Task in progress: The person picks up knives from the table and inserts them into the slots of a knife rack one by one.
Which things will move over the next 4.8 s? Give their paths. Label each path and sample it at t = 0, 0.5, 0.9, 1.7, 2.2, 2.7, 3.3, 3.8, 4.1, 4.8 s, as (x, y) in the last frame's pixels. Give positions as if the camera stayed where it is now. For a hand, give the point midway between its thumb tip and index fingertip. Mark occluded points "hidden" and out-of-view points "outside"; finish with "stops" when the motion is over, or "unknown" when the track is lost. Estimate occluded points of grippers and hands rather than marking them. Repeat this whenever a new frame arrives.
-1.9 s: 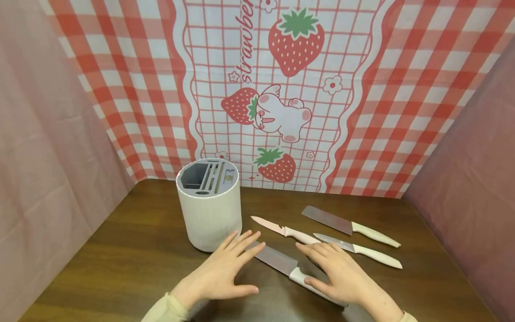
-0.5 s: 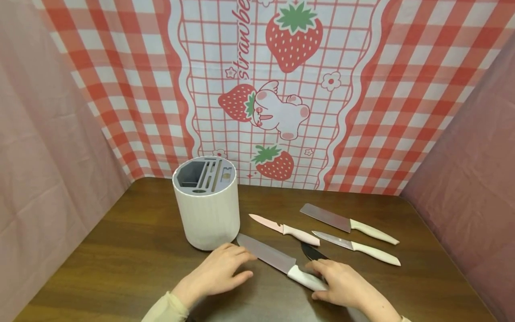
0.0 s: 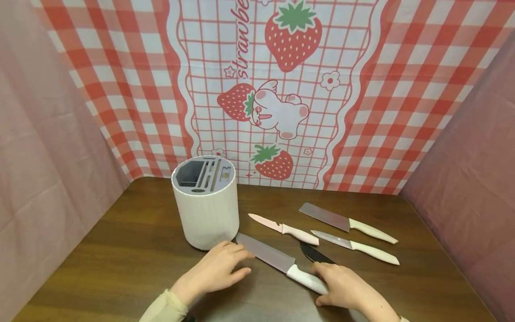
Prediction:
large white-handled kitchen knife: (286, 265) (286, 266) (287, 264) (286, 256) (285, 252) (280, 244) (277, 240) (276, 238) (278, 238) (287, 245)
left hand: (258, 262) (258, 263) (258, 263) (260, 264) (261, 267) (261, 267) (262, 268) (267, 270) (268, 271) (275, 259)
right hand: (317, 288) (319, 286) (321, 283) (321, 273) (318, 263) (318, 246) (311, 245) (308, 236) (306, 230) (305, 216)

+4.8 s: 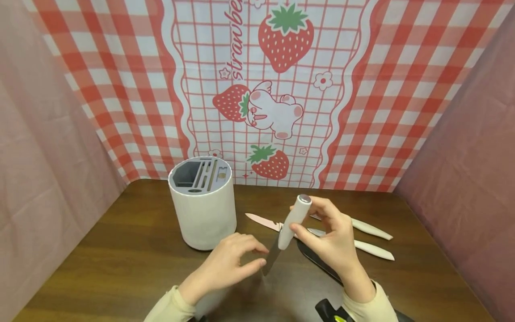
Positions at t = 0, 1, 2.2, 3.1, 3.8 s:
large white-handled kitchen knife: (282, 241) (283, 251) (284, 251) (283, 252) (279, 253)
left hand: (272, 256) (288, 240) (292, 240) (291, 245) (285, 245)
right hand: (300, 213) (291, 213) (300, 215) (315, 222) (332, 240)

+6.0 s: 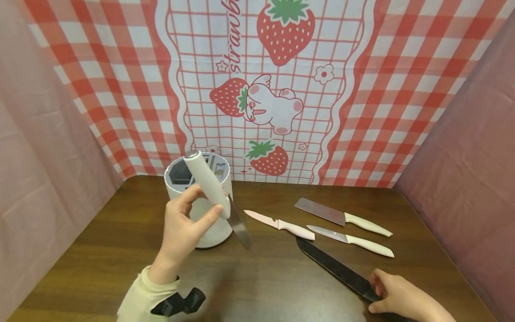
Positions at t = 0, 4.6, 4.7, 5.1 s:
large white-handled kitchen knife: (226, 209) (164, 143) (166, 144) (175, 147)
left hand: (226, 199) (158, 136) (161, 136) (172, 140)

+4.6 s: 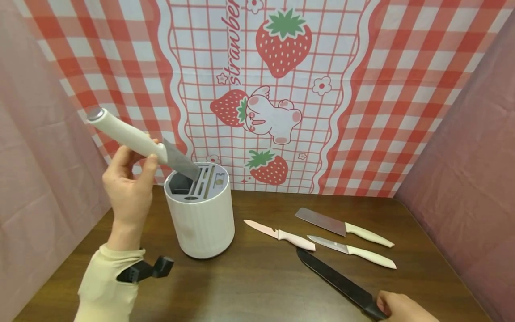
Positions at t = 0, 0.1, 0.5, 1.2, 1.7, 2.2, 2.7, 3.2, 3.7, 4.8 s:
large white-handled kitchen knife: (163, 154) (166, 155) (175, 158) (186, 163) (191, 166) (193, 169) (195, 171) stops
long black knife: (353, 292) (353, 292) (353, 292) (353, 292) (353, 292) (353, 291) (353, 290) (353, 290) (351, 287) (350, 276)
left hand: (158, 147) (161, 147) (172, 151) (184, 153) (191, 157) (195, 160) (198, 162) (200, 163) stops

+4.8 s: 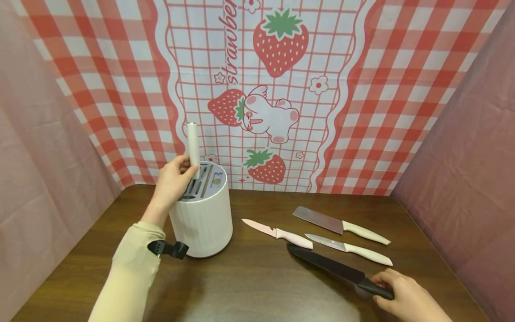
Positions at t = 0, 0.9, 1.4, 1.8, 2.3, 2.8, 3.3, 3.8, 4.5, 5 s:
long black knife: (348, 273) (344, 266) (343, 264) (343, 266) (346, 269) (346, 267) (343, 265) (345, 262) (343, 259) (343, 255)
right hand: (376, 290) (374, 281) (372, 277) (367, 281) (376, 290) (375, 286) (374, 283) (380, 280) (376, 275) (375, 265)

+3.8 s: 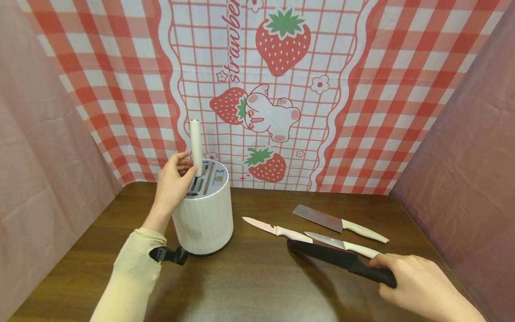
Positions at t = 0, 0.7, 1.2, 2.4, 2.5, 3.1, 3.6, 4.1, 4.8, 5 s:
long black knife: (344, 259) (343, 256) (343, 251) (340, 235) (339, 233) (339, 229) (335, 233) (327, 237) (311, 237) (308, 238)
left hand: (198, 159) (195, 164) (198, 164) (209, 170) (211, 171) (222, 175) (228, 179) (236, 182) (254, 196) (262, 202)
right hand: (378, 277) (375, 271) (374, 262) (370, 230) (370, 225) (367, 207) (357, 198) (345, 198) (330, 193) (326, 193)

